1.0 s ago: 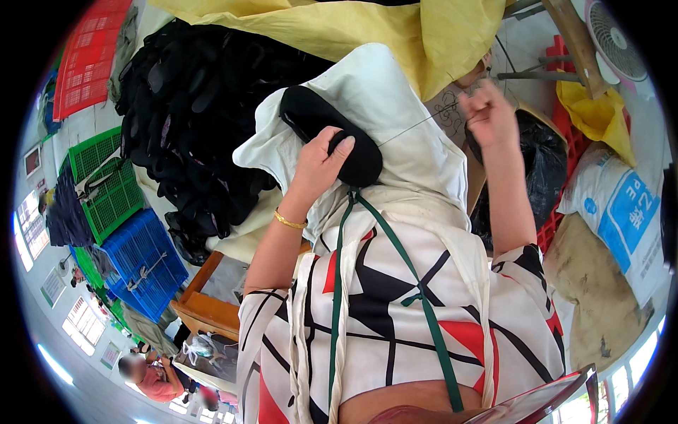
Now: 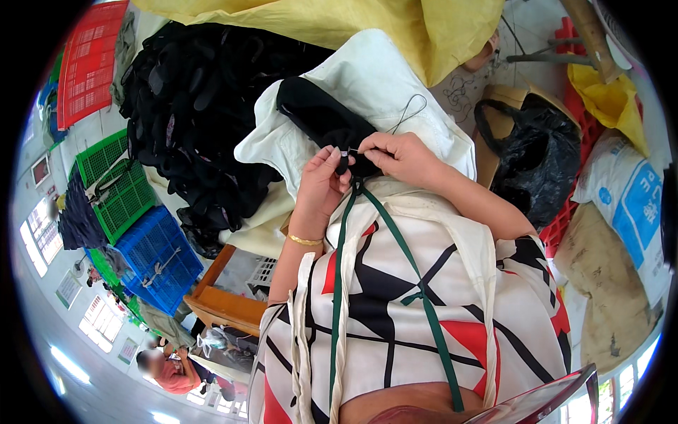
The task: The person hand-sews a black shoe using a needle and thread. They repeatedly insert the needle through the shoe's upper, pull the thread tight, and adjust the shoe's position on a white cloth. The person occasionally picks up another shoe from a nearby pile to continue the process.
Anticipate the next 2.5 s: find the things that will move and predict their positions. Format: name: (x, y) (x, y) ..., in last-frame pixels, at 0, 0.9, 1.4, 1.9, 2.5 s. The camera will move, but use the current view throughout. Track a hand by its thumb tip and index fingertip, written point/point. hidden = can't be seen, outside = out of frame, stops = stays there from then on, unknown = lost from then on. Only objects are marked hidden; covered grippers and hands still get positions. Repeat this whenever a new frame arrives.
left hand: (334, 150)/(340, 152) (343, 152)/(344, 149) (357, 154)/(356, 149) (357, 155)/(357, 149) (362, 157)/(362, 154)

